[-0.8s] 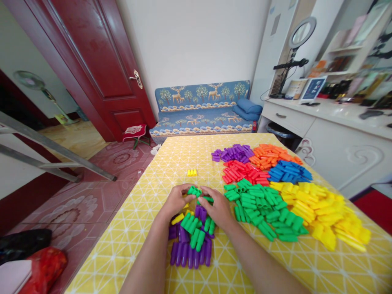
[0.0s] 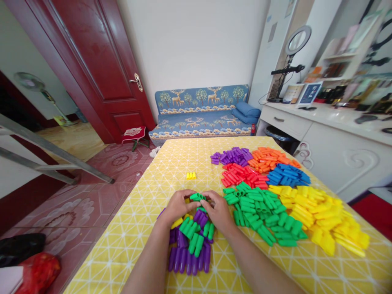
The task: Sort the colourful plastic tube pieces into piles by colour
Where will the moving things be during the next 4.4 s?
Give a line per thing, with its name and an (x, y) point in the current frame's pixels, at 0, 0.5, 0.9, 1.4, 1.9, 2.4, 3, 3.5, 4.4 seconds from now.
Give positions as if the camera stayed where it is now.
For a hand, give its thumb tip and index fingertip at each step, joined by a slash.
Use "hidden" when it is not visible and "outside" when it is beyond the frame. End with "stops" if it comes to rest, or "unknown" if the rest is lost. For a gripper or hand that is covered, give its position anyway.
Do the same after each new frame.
green tube piece: (197, 197) (199, 199) (219, 188) (267, 192) hidden hidden hidden hidden hidden
yellow multi-tube piece: hidden hidden hidden hidden hidden (186, 198) (186, 198) (183, 196) (194, 186)
mixed pile of tube pieces: (191, 240) (191, 240) (191, 240) (191, 240) (191, 240) (184, 231) (186, 215) (188, 217) (187, 220)
left hand: (200, 204)/(200, 199) (198, 203)/(201, 198) (199, 203)/(199, 198) (198, 203)/(199, 197) (198, 200)/(199, 197) (175, 178)/(188, 181) (170, 185)/(171, 183) (180, 201)/(191, 190) (195, 189)/(194, 178)
right hand: (202, 201)/(199, 196) (203, 202)/(199, 197) (226, 192)/(221, 187) (269, 194)/(265, 189) (250, 202)/(246, 196) (182, 272)/(174, 235) (197, 209)/(202, 191) (192, 211)/(198, 191) (200, 189)/(200, 183)

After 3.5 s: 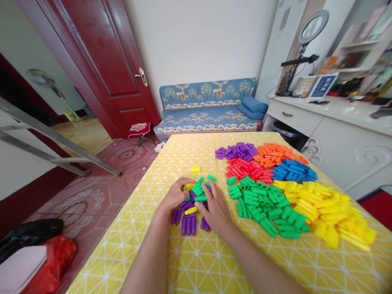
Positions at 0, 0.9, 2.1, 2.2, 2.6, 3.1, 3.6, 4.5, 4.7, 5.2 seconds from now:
yellow multi-tube piece: (189, 187) (199, 177) (224, 180) (253, 175) (333, 196) hidden hidden hidden hidden hidden
yellow tube piece: hidden hidden (207, 183) (207, 183) (207, 183) (207, 183) (210, 178) (207, 191) (206, 193) (204, 183)
left hand: (186, 193)/(195, 183) (199, 181)/(199, 172) (205, 189)/(207, 181) (205, 188)/(207, 182) (205, 187)/(207, 183) (204, 186)/(207, 184) (198, 183)/(201, 185) (190, 189)/(195, 180) (191, 189)/(194, 180) (198, 181)/(198, 178)
right hand: (197, 203)/(203, 183) (204, 182)/(204, 176) (222, 183)/(223, 175) (249, 178)/(252, 171) (326, 192)/(333, 191) (300, 188)/(298, 181) (209, 195)/(205, 179) (206, 196)/(198, 185) (204, 196)/(196, 187) (207, 187)/(205, 181)

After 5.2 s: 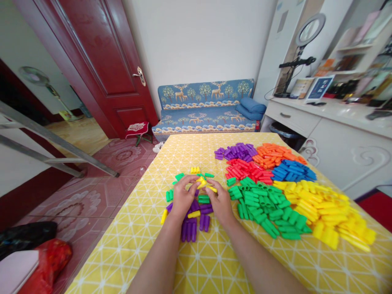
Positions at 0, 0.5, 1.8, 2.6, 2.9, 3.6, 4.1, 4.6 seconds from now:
yellow tube piece: (204, 184) (205, 186) (330, 193) hidden hidden hidden hidden hidden
small yellow tube piece: hidden hidden hidden hidden hidden (206, 190) (197, 192) (195, 198)
mixed pile of tube pieces: (192, 212) (192, 212) (192, 212) (187, 213) (185, 207) (191, 201) (189, 204) (191, 211)
left hand: (198, 182)/(199, 179) (204, 186)/(206, 184) (203, 191)/(207, 189) (177, 172)/(188, 171) (171, 171)/(178, 170) (194, 186)/(194, 172) (191, 188)/(194, 180) (191, 180)/(191, 177)
right hand: (207, 188)/(205, 181) (206, 187)/(203, 188) (320, 186)/(317, 184) (182, 250)/(186, 204) (178, 228)/(176, 208) (203, 195)/(201, 180) (202, 197)/(196, 184) (198, 198)/(194, 185)

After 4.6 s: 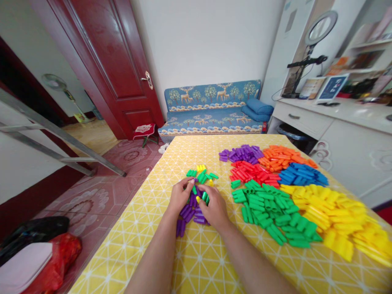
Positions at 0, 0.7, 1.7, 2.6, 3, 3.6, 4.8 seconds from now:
small yellow tube piece: (198, 199) (200, 195) hidden hidden hidden hidden (361, 205)
purple tube piece: hidden (204, 189) (207, 187) (205, 186) (203, 188) (203, 189) (344, 189)
left hand: (194, 181)/(195, 178) (198, 190)/(200, 179) (199, 186)/(199, 179) (202, 189)/(202, 180) (197, 185)/(197, 177) stops
right hand: (202, 199)/(198, 186) (204, 198)/(202, 183) (205, 189)/(207, 179) (207, 189)/(207, 180) (207, 190)/(205, 181) (203, 194)/(199, 179) (338, 187)/(341, 183)

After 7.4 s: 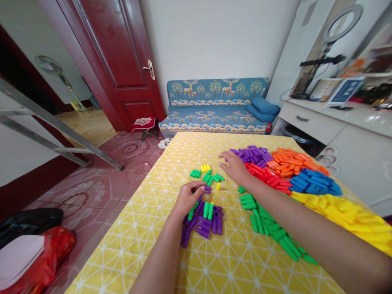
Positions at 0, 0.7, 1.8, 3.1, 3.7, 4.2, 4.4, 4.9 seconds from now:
purple tube piece: (207, 189) (205, 190) (215, 201) (222, 198) (219, 200) stops
green double-tube piece: (208, 211) (208, 211) (208, 211) (202, 190) (208, 191) (213, 191) stops
left hand: (205, 187)/(207, 185) (200, 195)/(209, 186) (214, 195)/(214, 193) (206, 200)/(206, 184) (216, 200)/(216, 194) (214, 197)/(213, 196) (211, 192)/(211, 191) (206, 200)/(215, 188)
right hand: (221, 163)/(218, 158) (218, 203)/(221, 193) (217, 204)/(215, 195) (224, 198)/(222, 194) (223, 198)/(221, 195) (214, 206)/(212, 197) (214, 206)/(214, 195) (216, 204)/(216, 194)

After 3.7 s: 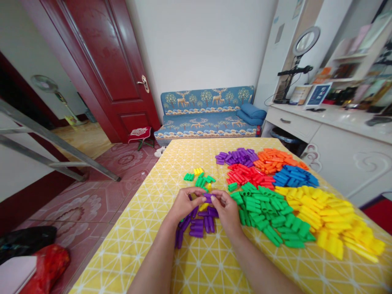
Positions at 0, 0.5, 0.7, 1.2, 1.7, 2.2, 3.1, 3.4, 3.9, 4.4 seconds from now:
green double-tube piece: (200, 191) (204, 191) (203, 192) (203, 192) (202, 194) (208, 194) (206, 202) (206, 202) (206, 202) (219, 197)
left hand: (206, 199)/(206, 193) (205, 196)/(204, 195) (202, 192)/(202, 191) (199, 200)/(206, 189) (198, 200)/(205, 192) (203, 198)/(204, 198) (206, 196)/(205, 199) stops
right hand: (212, 196)/(211, 194) (205, 205)/(203, 197) (205, 205)/(205, 195) (206, 202)/(206, 194) (207, 201)/(203, 199) (209, 201)/(208, 188) (203, 207)/(205, 199) (203, 207)/(205, 200) (203, 206)/(205, 199) (217, 200)/(217, 193)

